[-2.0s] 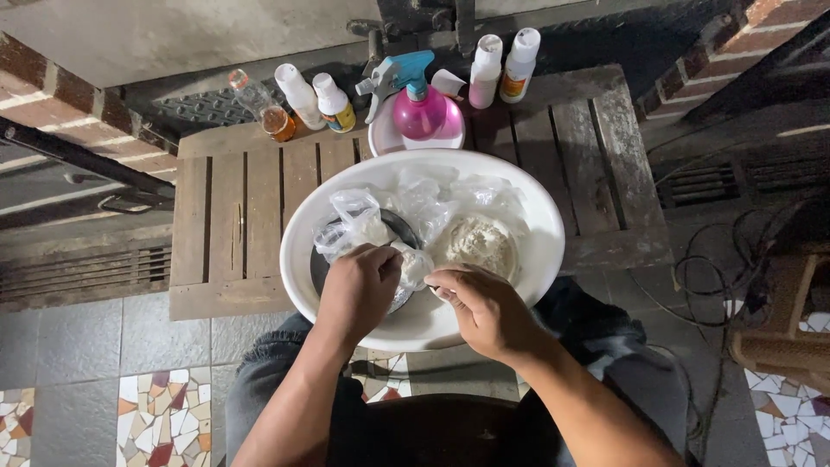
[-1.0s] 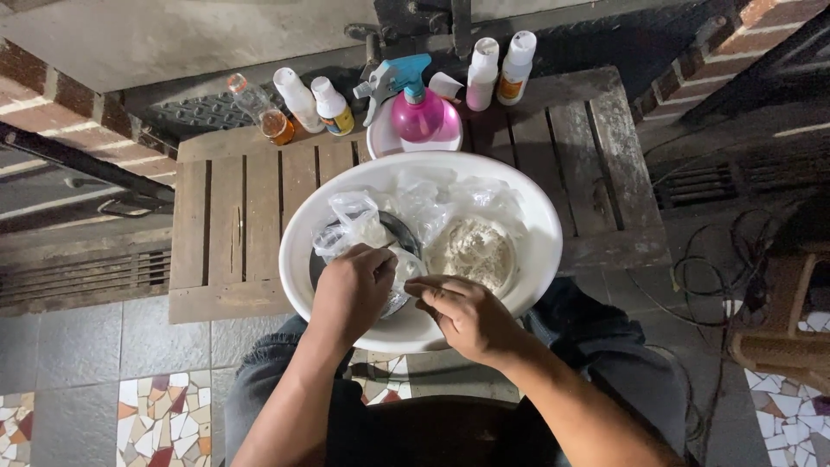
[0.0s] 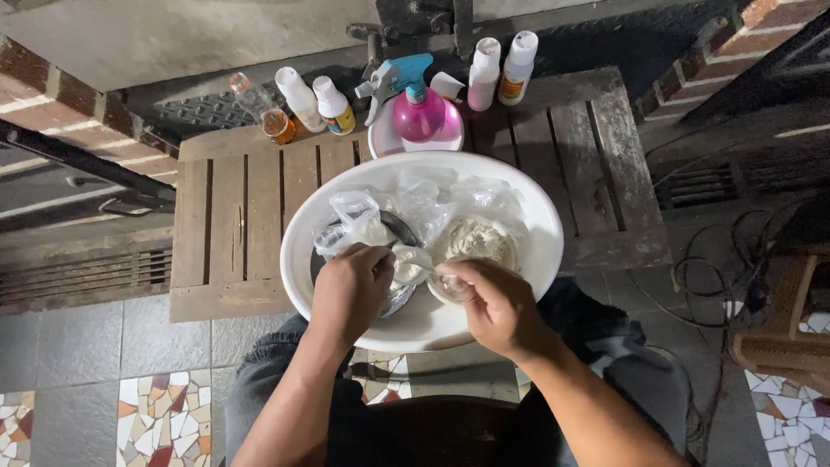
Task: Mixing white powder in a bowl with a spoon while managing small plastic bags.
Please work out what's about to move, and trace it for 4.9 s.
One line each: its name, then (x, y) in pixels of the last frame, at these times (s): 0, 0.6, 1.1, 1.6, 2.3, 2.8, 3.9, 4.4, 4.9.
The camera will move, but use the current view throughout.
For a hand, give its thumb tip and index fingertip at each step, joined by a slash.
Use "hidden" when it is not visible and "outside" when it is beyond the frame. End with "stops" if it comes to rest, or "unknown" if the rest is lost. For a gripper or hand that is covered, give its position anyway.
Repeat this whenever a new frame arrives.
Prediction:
white plastic spoon: (428, 270) (504, 231) (495, 236) (502, 232) (507, 230) (503, 230) (493, 249) (480, 257) (492, 237)
left hand: (386, 263)/(390, 257) (377, 263)/(381, 256) (398, 272)/(395, 262) (403, 266)/(401, 249) (398, 271)/(392, 266) stops
right hand: (452, 281)/(439, 271) (537, 220)/(525, 215) (519, 220)/(513, 219) (527, 218)/(520, 215) (535, 214)/(525, 211) (524, 216)/(519, 214) (541, 226)/(528, 210) (504, 255)/(489, 247) (515, 223)/(506, 220)

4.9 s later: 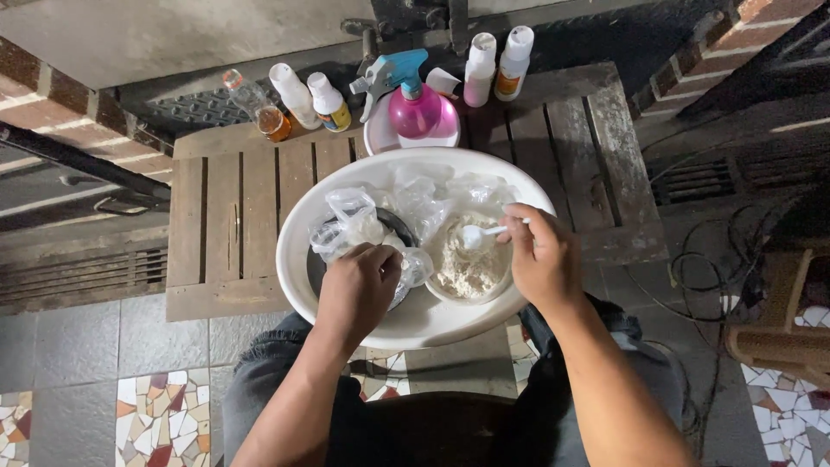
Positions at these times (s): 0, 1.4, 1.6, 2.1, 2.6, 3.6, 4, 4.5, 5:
white plastic spoon: (489, 232) (509, 223) (510, 227) (436, 267) (422, 265) (480, 220) (468, 239) (448, 261) (452, 269)
left hand: (391, 262)/(393, 261) (388, 263)/(391, 261) (389, 263)/(393, 261) (389, 260)/(391, 261) (390, 261)/(394, 260) (384, 258)/(386, 256) (378, 254)/(380, 252) stops
right hand: (511, 218)/(503, 215) (543, 205)/(532, 200) (560, 205)/(544, 196) (451, 267)/(438, 262) (441, 285)/(423, 278) (498, 229)/(488, 229) (484, 246)/(474, 241) (461, 266)/(448, 272) (468, 264)/(454, 269)

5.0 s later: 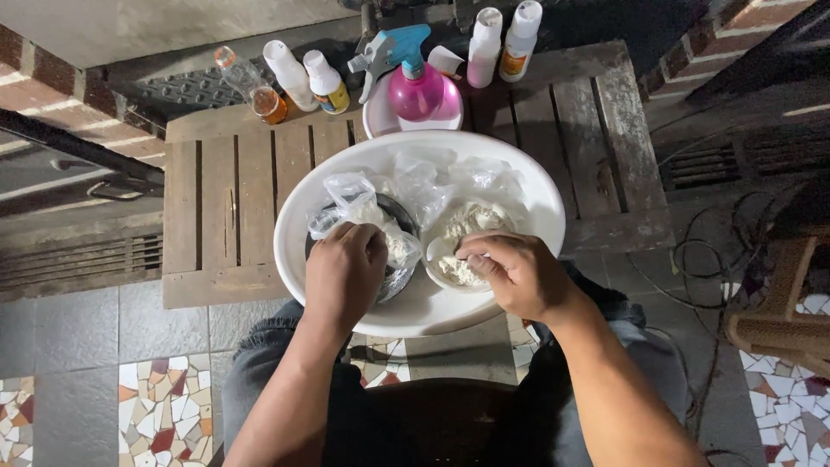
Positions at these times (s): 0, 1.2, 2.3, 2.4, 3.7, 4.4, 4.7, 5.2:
white plastic spoon: (454, 256) (496, 250) (511, 241) (508, 241) (524, 243) (512, 236) (516, 228) (491, 205)
right hand: (470, 251)/(456, 255) (501, 238)/(482, 238) (521, 221)/(503, 223) (523, 218)/(505, 221) (540, 215)/(522, 220) (528, 214)/(508, 215) (545, 204)/(532, 198) (516, 196)/(508, 201)

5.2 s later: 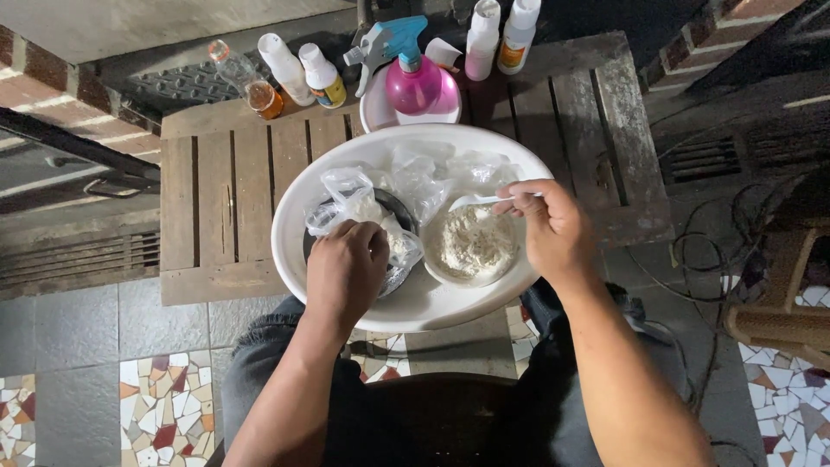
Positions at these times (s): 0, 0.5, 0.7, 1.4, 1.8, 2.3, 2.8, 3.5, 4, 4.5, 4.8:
white plastic spoon: (490, 200) (502, 212) (494, 217) (496, 221) (509, 211) (512, 206) (508, 207) (507, 209) (530, 201) (521, 212) (480, 237)
left hand: (376, 241)/(378, 241) (374, 240)/(379, 239) (377, 240)/(379, 240) (386, 242)/(384, 241) (385, 242)/(385, 243) (387, 249)/(391, 251) (394, 245)/(400, 243) (401, 251)/(396, 243) (401, 249)/(392, 241) (391, 252)/(393, 250) (391, 252)/(394, 249)
right hand: (515, 190)/(507, 195) (510, 212)/(503, 221) (499, 217)/(495, 220) (516, 206)/(506, 210) (527, 196)/(521, 199) (539, 187)/(530, 189) (539, 187)/(529, 188) (528, 191)/(518, 191) (573, 178)/(559, 174) (580, 181)/(566, 173) (499, 225)/(487, 218)

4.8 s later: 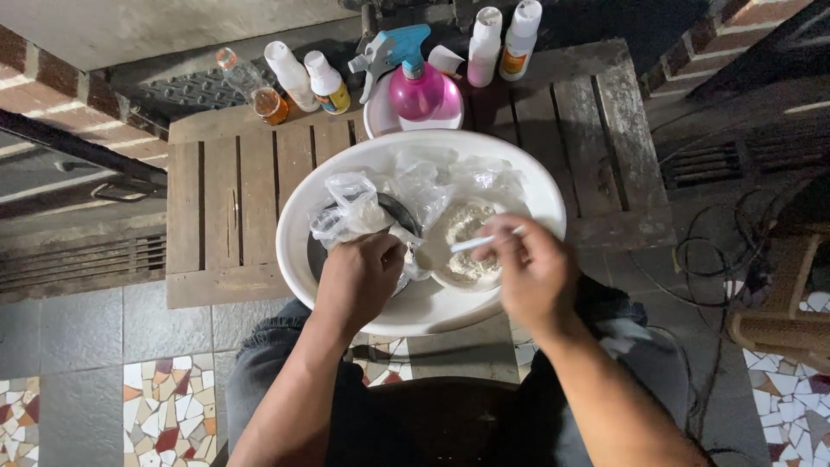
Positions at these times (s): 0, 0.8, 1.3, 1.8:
white plastic spoon: (482, 241) (490, 221) (480, 232) (500, 219)
right hand: (501, 229)/(490, 222) (514, 211)/(505, 209) (497, 226)/(488, 223) (521, 211)/(514, 203)

